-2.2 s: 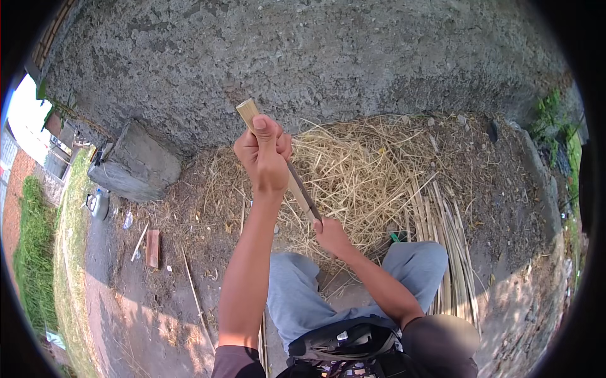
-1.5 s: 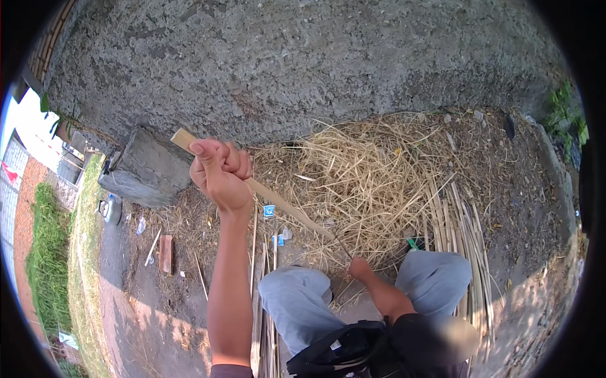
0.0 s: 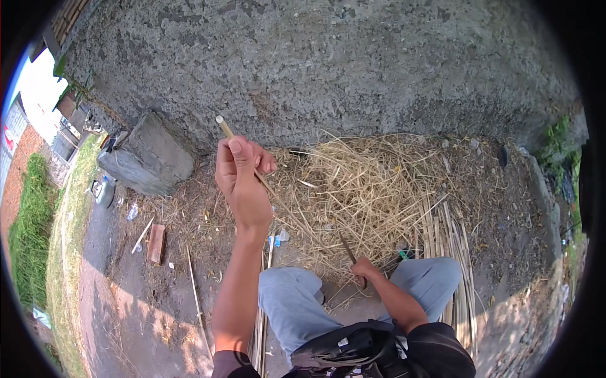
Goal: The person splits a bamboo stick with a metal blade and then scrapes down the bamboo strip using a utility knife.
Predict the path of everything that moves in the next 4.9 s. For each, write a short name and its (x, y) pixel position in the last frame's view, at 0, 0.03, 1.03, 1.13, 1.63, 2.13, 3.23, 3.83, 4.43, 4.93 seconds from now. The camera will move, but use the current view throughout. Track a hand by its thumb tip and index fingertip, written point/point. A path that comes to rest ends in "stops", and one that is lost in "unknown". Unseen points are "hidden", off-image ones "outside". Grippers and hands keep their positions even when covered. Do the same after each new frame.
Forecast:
long flat bamboo strip: (276, 197) (285, 199) (324, 200) (322, 199) (323, 200) (305, 202) (290, 201) (305, 191) (308, 178) (291, 179)
long dark metal blade: (351, 255) (354, 253) (329, 213) (327, 216) (328, 218) (323, 229) (313, 226) (332, 244) (342, 257) (348, 262)
left hand: (225, 139)/(248, 150) (235, 139)/(255, 151) (272, 131)/(298, 146) (269, 132)/(296, 148) (268, 131)/(297, 148) (236, 137)/(266, 152) (219, 132)/(249, 146) (241, 125)/(269, 141) (245, 114)/(271, 131) (224, 119)/(251, 135)
right hand: (353, 268)/(356, 270) (354, 266)/(357, 269) (342, 243)/(340, 251) (342, 240)/(341, 250) (341, 246)/(341, 255) (333, 251)/(335, 259) (329, 248)/(333, 256) (339, 260)/(343, 266) (345, 274)/(347, 277) (352, 276)/(355, 279)

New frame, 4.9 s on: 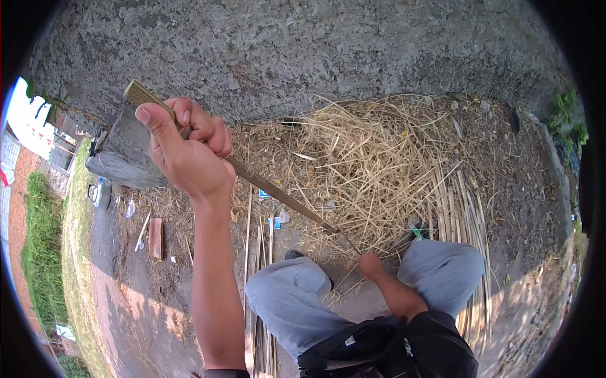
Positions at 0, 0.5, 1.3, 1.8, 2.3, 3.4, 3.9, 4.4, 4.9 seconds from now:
long flat bamboo strip: (252, 178) (249, 187) (294, 198) (315, 194) (292, 195) (296, 219) (298, 200) (303, 191) (274, 192)
long dark metal blade: (351, 244) (353, 245) (357, 231) (341, 234) (328, 220) (335, 234) (332, 235) (348, 250) (345, 257)
left hand: (133, 111)/(185, 121) (128, 117)/(182, 118) (209, 74)/(251, 76) (213, 78)/(260, 108) (181, 93)/(233, 118) (168, 120)/(226, 139) (166, 112)/(219, 132) (173, 109)/(224, 133) (143, 124)/(194, 141)
right hand: (357, 259)/(360, 262) (358, 260)/(363, 263) (360, 255)/(362, 255) (338, 252)/(341, 262) (329, 250)/(337, 260) (338, 263)/(344, 268) (337, 263)/(343, 265) (347, 273)/(354, 278) (349, 276)/(353, 278)

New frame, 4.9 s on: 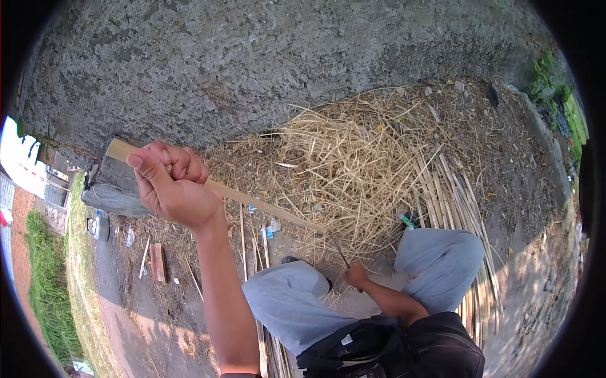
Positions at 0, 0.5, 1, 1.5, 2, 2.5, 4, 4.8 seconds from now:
long flat bamboo strip: (234, 195) (216, 206) (211, 223) (218, 222) (214, 213) (221, 207) (210, 215) (222, 202)
long dark metal blade: (342, 255) (335, 211) (312, 232) (296, 221) (310, 223) (328, 236) (338, 253) (330, 219)
left hand: (125, 153)/(166, 161) (114, 164)/(144, 166) (114, 190)/(152, 189) (116, 185)/(157, 185) (120, 185)/(169, 181) (113, 193)/(154, 191) (110, 203)/(151, 200) (132, 137)/(168, 139)
right hand: (348, 273)/(352, 275) (341, 235)/(348, 246) (320, 259)/(327, 262) (314, 250)/(324, 250) (321, 253)/(332, 257) (335, 257)/(342, 258) (345, 266)/(349, 266) (341, 246)/(349, 250)

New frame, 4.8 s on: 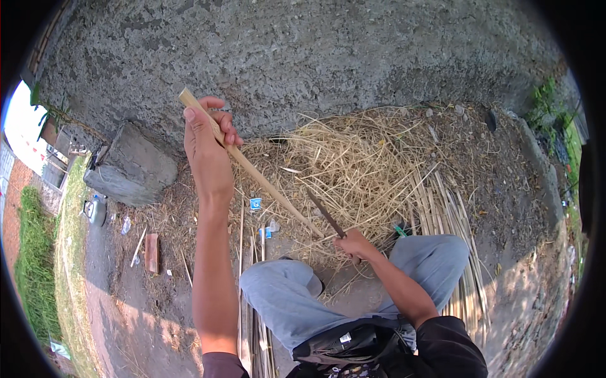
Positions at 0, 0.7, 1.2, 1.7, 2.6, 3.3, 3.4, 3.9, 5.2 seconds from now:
long flat bamboo strip: (254, 172) (281, 182) (283, 178) (283, 180) (266, 164) (262, 175) (262, 174) (274, 171) (262, 192)
long dark metal blade: (329, 219) (303, 202) (307, 207) (306, 207) (310, 214) (298, 220) (319, 237) (323, 237) (315, 235)
left hand: (189, 105)/(216, 114) (214, 101)/(237, 118) (218, 95)/(237, 116) (211, 99)/(234, 119) (198, 98)/(214, 108) (180, 136)/(207, 153) (183, 136)/(209, 153) (192, 133)/(220, 148) (173, 166)/(205, 179)
right hand: (338, 245)/(345, 250) (310, 234)/(317, 245) (312, 236)/(319, 245) (310, 240)/(319, 247) (317, 243)/(326, 253) (315, 246)/(325, 250) (325, 251)/(333, 254) (320, 254)/(328, 259) (322, 256)/(329, 260)

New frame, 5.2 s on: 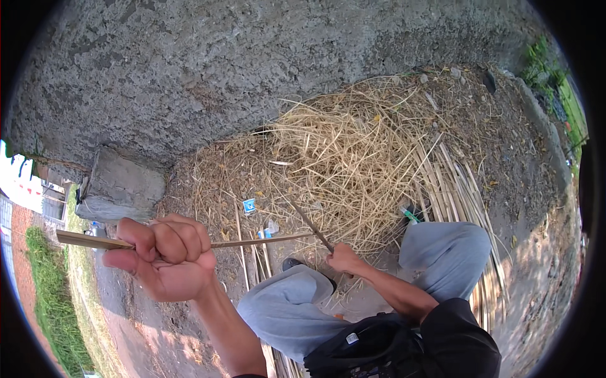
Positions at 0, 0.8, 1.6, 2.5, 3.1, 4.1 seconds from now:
long flat bamboo strip: (223, 245) (211, 260) hidden (207, 255) (155, 264) (304, 237)
long dark metal blade: (316, 232) (309, 235) (337, 246) (352, 246) (338, 235) hidden
left hand: (100, 248)/(145, 247) (94, 276)/(129, 268) unknown
right hand: (327, 256)/(335, 258) (325, 255)/(333, 256) (339, 261)/(343, 260) (356, 259)/(358, 259) (354, 256)/(365, 257) (427, 326)/(430, 326)

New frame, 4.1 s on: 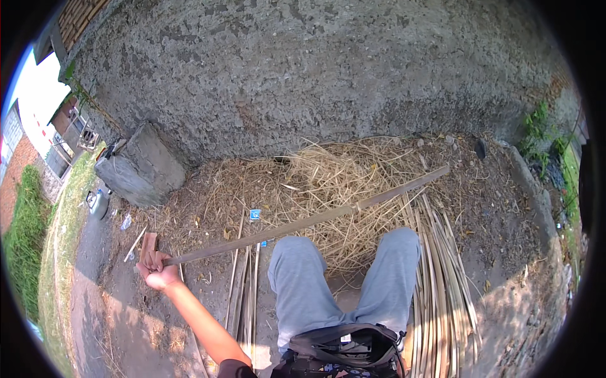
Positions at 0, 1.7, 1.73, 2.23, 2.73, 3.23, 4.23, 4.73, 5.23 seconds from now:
long flat bamboo strip: (298, 225) (306, 264) (307, 265) (315, 259) (310, 260) (304, 233) (307, 222) (295, 248) (293, 256)
green utility knife: hidden (387, 246) (386, 246) (408, 264) (420, 215) (373, 187) (370, 182) (383, 184) (387, 178)
left hand: (135, 263)/(146, 267) (143, 308)/(157, 314) (143, 309)/(156, 314) (156, 308)/(168, 313) (170, 304)/(180, 306) (189, 300)/(186, 311) (295, 240)/(294, 233) (278, 267)/(280, 268) (277, 276)/(281, 278)
right hand: (393, 353)/(396, 356) (386, 257)/(393, 247) (386, 259)/(393, 249) (410, 278)/(415, 272) (417, 202)/(408, 203) (365, 168)/(359, 176) (366, 166)/(354, 168) (375, 167)/(368, 171) (374, 169)/(373, 171)

